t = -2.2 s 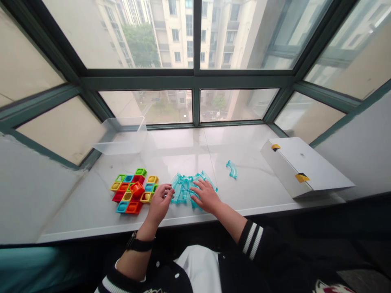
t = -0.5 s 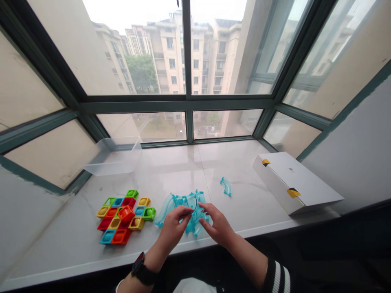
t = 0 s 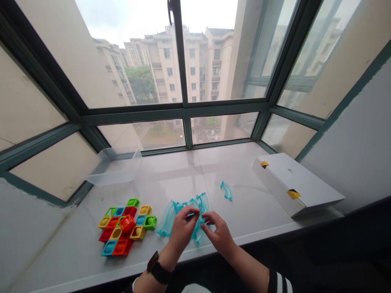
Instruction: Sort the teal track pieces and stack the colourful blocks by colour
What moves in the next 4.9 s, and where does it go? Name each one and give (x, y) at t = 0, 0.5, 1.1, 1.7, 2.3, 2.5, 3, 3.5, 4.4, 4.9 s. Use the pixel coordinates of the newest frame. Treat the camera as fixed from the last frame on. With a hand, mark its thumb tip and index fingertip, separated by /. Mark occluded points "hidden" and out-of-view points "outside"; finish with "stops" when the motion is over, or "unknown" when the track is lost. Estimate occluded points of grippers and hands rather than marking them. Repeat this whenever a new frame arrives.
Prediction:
curved teal track piece: (203, 203) (216, 196) (227, 188) (226, 188) (226, 188) (226, 188) (226, 188) (226, 188) (226, 192) (226, 192)
left hand: (199, 213)/(199, 215) (213, 215)/(216, 207) (229, 205)/(229, 197) (227, 204)/(228, 196) (227, 204)/(228, 197) (226, 204)/(228, 196) (226, 204)/(228, 197) (228, 204)/(228, 196) (163, 218)/(162, 213) (164, 228)/(168, 217)
right hand: (203, 225)/(202, 218) (219, 213)/(216, 209) (234, 199)/(230, 197) (232, 198)/(228, 195) (232, 199)/(228, 196) (232, 199)/(228, 196) (232, 199)/(228, 196) (232, 199)/(228, 196) (232, 200)/(234, 192) (230, 215)/(231, 208)

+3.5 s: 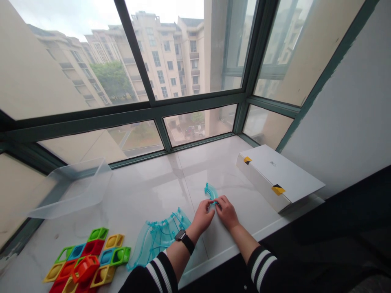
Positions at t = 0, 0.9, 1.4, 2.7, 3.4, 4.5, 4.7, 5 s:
straight teal track piece: hidden (143, 250) (143, 250) (138, 237) (158, 244) (163, 254) (164, 257) (172, 244)
left hand: (214, 211)/(214, 202) (132, 253)/(133, 243) (138, 260)/(144, 244) (123, 258)/(125, 249) (137, 274)/(142, 250) (135, 272)/(141, 255) (139, 269)/(143, 255) (145, 262)/(144, 248)
right hand: (218, 204)/(213, 201) (218, 206)/(220, 196) (217, 224)/(218, 216) (215, 226)/(213, 221) (184, 234)/(181, 226) (181, 258)/(180, 237) (184, 261)/(181, 235) (192, 253)/(190, 234)

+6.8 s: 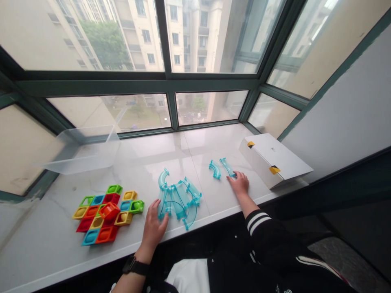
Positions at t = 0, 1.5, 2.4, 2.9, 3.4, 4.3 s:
curved teal track piece: (191, 216) (191, 216) (192, 217) (195, 210) (185, 198) (190, 188)
left hand: (166, 212)/(161, 200) (164, 211)/(164, 205) (164, 211)/(164, 205) (162, 214)/(161, 204) (178, 210)/(180, 205) (189, 197)/(188, 195)
right hand: (229, 176)/(233, 173) (231, 184)/(231, 182) (196, 211)/(191, 207) (194, 209)/(191, 201) (190, 205)/(186, 191) (197, 204)/(192, 203)

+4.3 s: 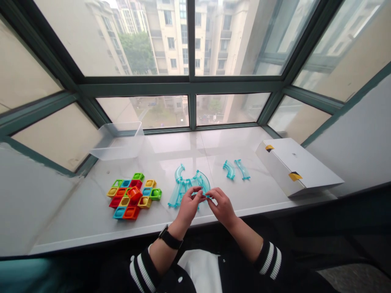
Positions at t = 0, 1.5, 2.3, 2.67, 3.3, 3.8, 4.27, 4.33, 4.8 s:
curved teal track piece: (204, 182) (227, 169) stops
left hand: (203, 190)/(202, 189) (234, 179)/(229, 170) (234, 178)/(226, 167) (194, 176)/(192, 167) (178, 204)/(177, 196) (179, 203)/(177, 198) (178, 203)/(177, 196) (179, 203)/(177, 196) (174, 202)/(171, 194)
right hand: (210, 198)/(206, 196) (235, 175)/(232, 173) (235, 176)/(232, 171) (239, 185)/(235, 181) (203, 203)/(202, 195) (195, 200)/(195, 199) (196, 197)/(197, 198) (197, 197)/(198, 198) (197, 200)/(196, 200)

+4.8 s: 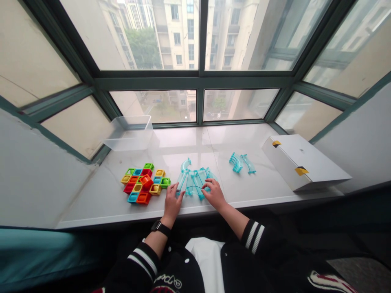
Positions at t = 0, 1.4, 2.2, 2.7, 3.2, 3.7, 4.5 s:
straight teal track piece: (181, 181) (168, 194) (199, 173) (219, 167) stops
curved teal track piece: (185, 165) (178, 182) stops
left hand: (183, 191)/(179, 183) (158, 198)/(161, 198) (193, 179)/(194, 176) (217, 182)/(217, 172) (224, 188)/(222, 174) (231, 186)/(221, 174) (229, 180)/(220, 173)
right hand: (203, 190)/(203, 190) (200, 192)/(197, 191) (211, 186)/(208, 177) (220, 182)/(217, 176) (225, 180)/(224, 178) (226, 178)/(223, 175) (226, 179)/(223, 173)

